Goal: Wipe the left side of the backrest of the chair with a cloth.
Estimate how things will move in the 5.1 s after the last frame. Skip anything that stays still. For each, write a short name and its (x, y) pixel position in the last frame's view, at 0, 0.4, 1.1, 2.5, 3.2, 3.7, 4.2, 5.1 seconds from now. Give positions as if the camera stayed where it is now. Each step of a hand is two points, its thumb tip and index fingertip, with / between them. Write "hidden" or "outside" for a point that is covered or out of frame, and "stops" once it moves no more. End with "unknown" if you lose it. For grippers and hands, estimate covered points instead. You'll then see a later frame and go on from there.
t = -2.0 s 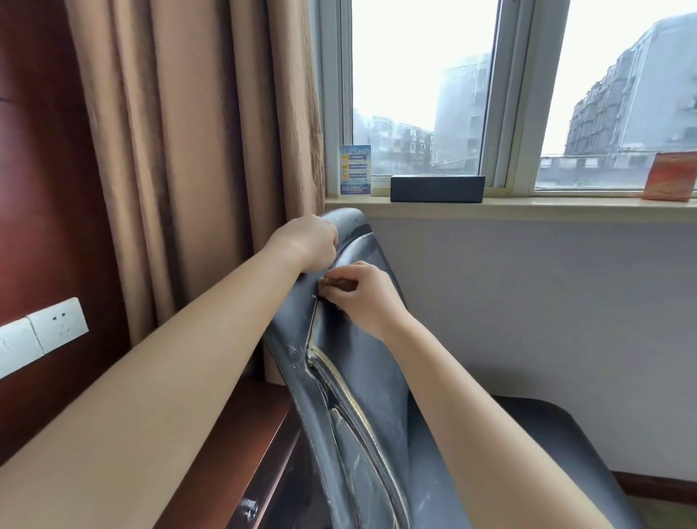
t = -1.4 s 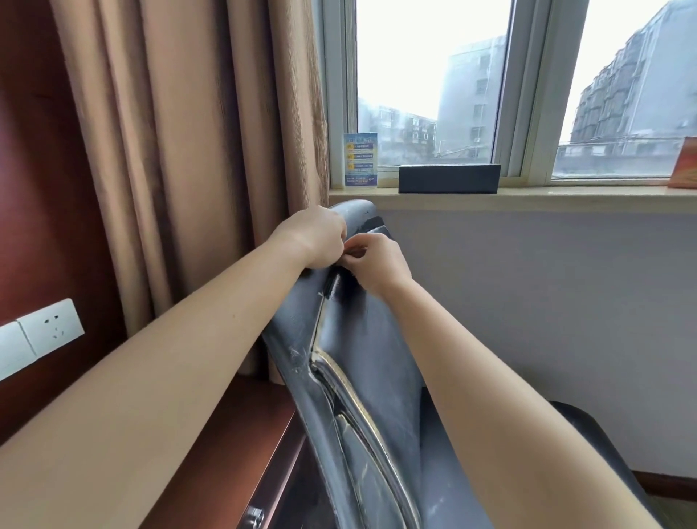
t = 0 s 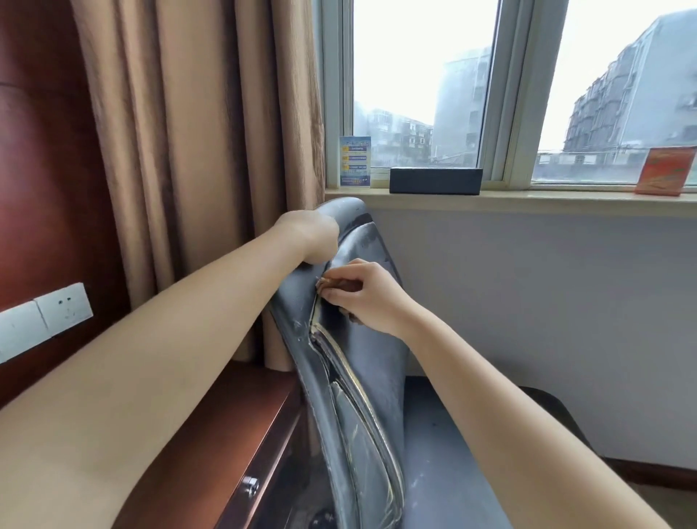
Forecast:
small brown patterned cloth: (342, 285) (339, 268) (339, 280) (323, 284) (320, 291) (316, 301) (312, 306) (320, 289)
black leather office chair: (387, 398) (384, 400) (386, 407) (376, 391) (378, 390) (373, 393) (371, 390) (370, 384)
left hand: (318, 239)/(325, 247) (316, 234)/(320, 230) (321, 227)/(333, 218) (330, 227)/(313, 246) (324, 243)/(315, 258) (318, 231)/(302, 254) (321, 231)/(303, 255) (316, 236)/(304, 259)
right hand: (320, 291)/(313, 287) (323, 266)/(315, 260) (323, 282)/(318, 273) (310, 285)/(300, 278) (301, 293)/(293, 287) (298, 302)/(290, 295) (296, 303)/(290, 294) (302, 290)/(297, 281)

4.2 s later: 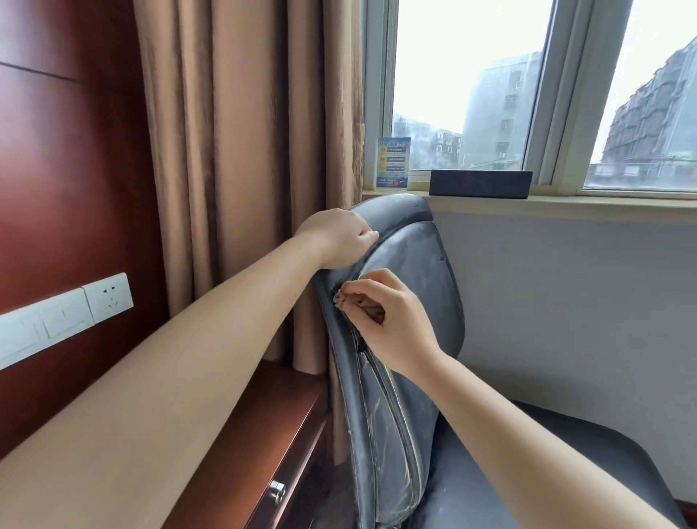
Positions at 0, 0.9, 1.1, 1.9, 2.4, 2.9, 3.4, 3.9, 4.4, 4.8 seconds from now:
small brown patterned cloth: (363, 304) (370, 287) (375, 302) (367, 297) (360, 309) (366, 320) (363, 305) (362, 292) (368, 303) (379, 329)
left hand: (371, 226)/(353, 251) (366, 231)/(351, 255) (372, 243)/(360, 258) (373, 225)/(368, 237) (366, 232)/(367, 249) (360, 248)/(355, 259) (354, 254)/(352, 244) (351, 245)/(350, 241) (362, 264)/(351, 240) (367, 310)/(345, 254)
right hand: (346, 300)/(339, 291) (351, 288)/(345, 277) (357, 301)/(351, 293) (355, 292)/(349, 281) (353, 317)/(347, 314) (362, 333)/(358, 328) (350, 298)/(343, 293) (350, 281)/(338, 281) (351, 292)/(344, 285) (368, 325)/(363, 321)

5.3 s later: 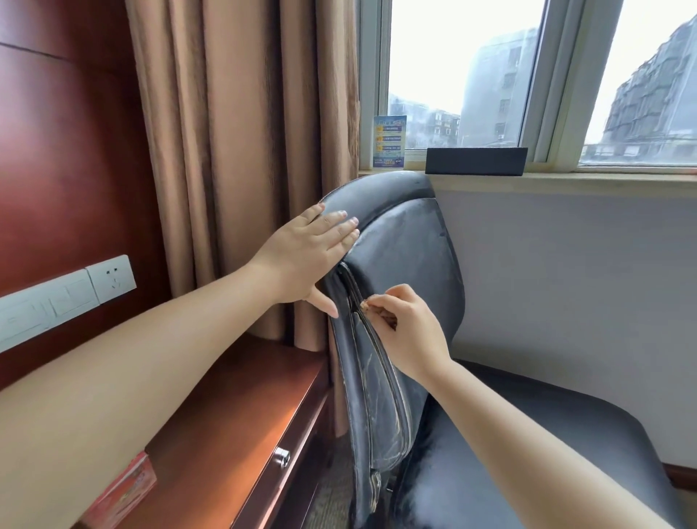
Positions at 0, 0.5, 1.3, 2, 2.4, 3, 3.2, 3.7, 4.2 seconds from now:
small brown patterned cloth: (380, 313) (376, 312) (368, 318) (367, 301) (368, 329) (369, 344) (374, 318) (383, 310) (385, 347)
left hand: (340, 315)/(338, 236) (334, 322)/(357, 239) (323, 348)/(341, 270) (323, 339)/(351, 253) (322, 327)/(352, 246) (321, 295)/(360, 256) (326, 288)/(354, 252) (329, 284)/(351, 257) (332, 272)/(351, 256)
right hand: (364, 306)/(362, 301) (361, 308)/(358, 301) (370, 325)/(364, 322) (366, 306)/(364, 305) (368, 333)/(364, 335) (377, 353)/(371, 352) (378, 321)/(373, 325) (378, 313)/(375, 311) (387, 342)/(382, 342)

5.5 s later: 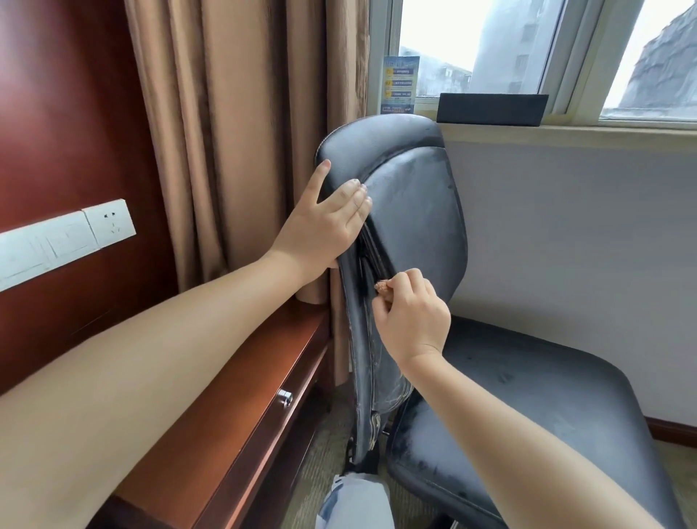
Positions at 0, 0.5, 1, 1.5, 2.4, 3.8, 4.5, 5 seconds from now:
small brown patterned cloth: (384, 290) (377, 271) (369, 254) (388, 293) (359, 268) (404, 286) (366, 273) (368, 287)
left hand: (337, 209)/(360, 194) (340, 204)/(359, 194) (344, 203)/(359, 195) (335, 239)/(362, 199) (348, 227)/(363, 208) (347, 224)/(365, 214) stops
right hand: (391, 288)/(395, 298) (382, 268)/(387, 279) (371, 253)/(376, 260) (390, 290)/(392, 296) (364, 260)/(361, 263) (387, 302)/(381, 294) (375, 280)/(367, 275) (388, 297)/(383, 307)

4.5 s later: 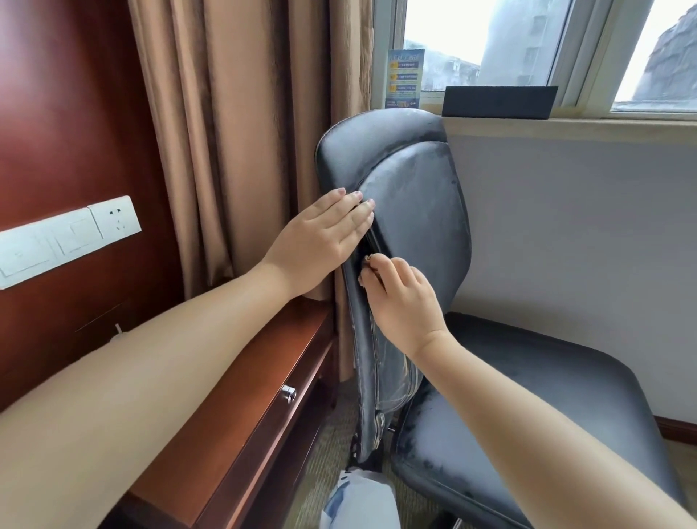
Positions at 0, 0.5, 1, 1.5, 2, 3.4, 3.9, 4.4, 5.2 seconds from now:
small brown patterned cloth: (368, 269) (370, 283) (429, 290) (361, 267) (422, 319) (363, 290) (364, 266) (421, 303) (420, 340)
left hand: (346, 218)/(366, 208) (348, 222)/(364, 210) (350, 224)/(367, 206) (350, 226)/(368, 205) (352, 226)/(369, 204) (350, 226)/(369, 207) (346, 222)/(368, 204) (344, 224)/(363, 207) (335, 244)/(357, 222)
right hand: (377, 276)/(369, 271) (390, 294)/(385, 304) (378, 286)/(371, 290) (376, 270)/(370, 278) (383, 331)/(379, 338) (366, 285)/(373, 286) (370, 256)/(380, 266) (384, 303)/(378, 317) (393, 350)/(385, 356)

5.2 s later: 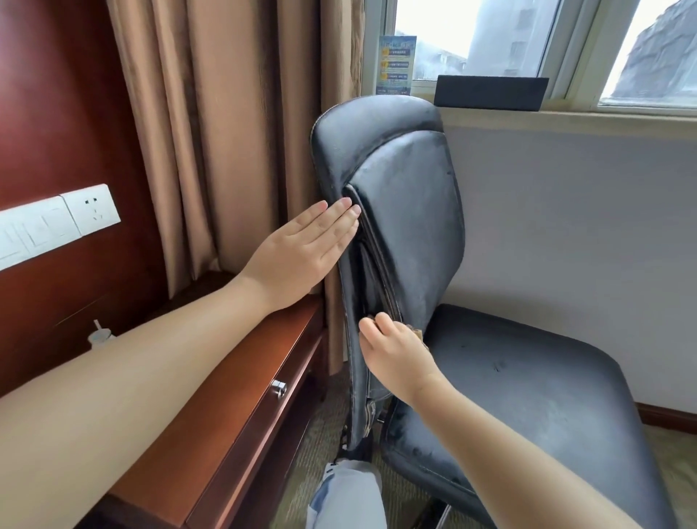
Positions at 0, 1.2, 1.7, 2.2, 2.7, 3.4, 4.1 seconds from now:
small brown patterned cloth: (414, 333) (399, 291) (404, 322) (400, 305) (395, 303) (402, 295) (403, 323)
left hand: (330, 235)/(352, 213) (367, 260)/(387, 235) (366, 253)/(385, 233) (358, 251)/(381, 228) (358, 247)/(384, 222) (360, 244)/(380, 231) (372, 252)/(388, 239)
right hand: (387, 343)/(379, 349) (403, 294)/(399, 284) (407, 321)/(403, 319) (404, 305)/(399, 299) (399, 303)/(395, 302) (407, 294)/(403, 292) (400, 325)/(404, 320)

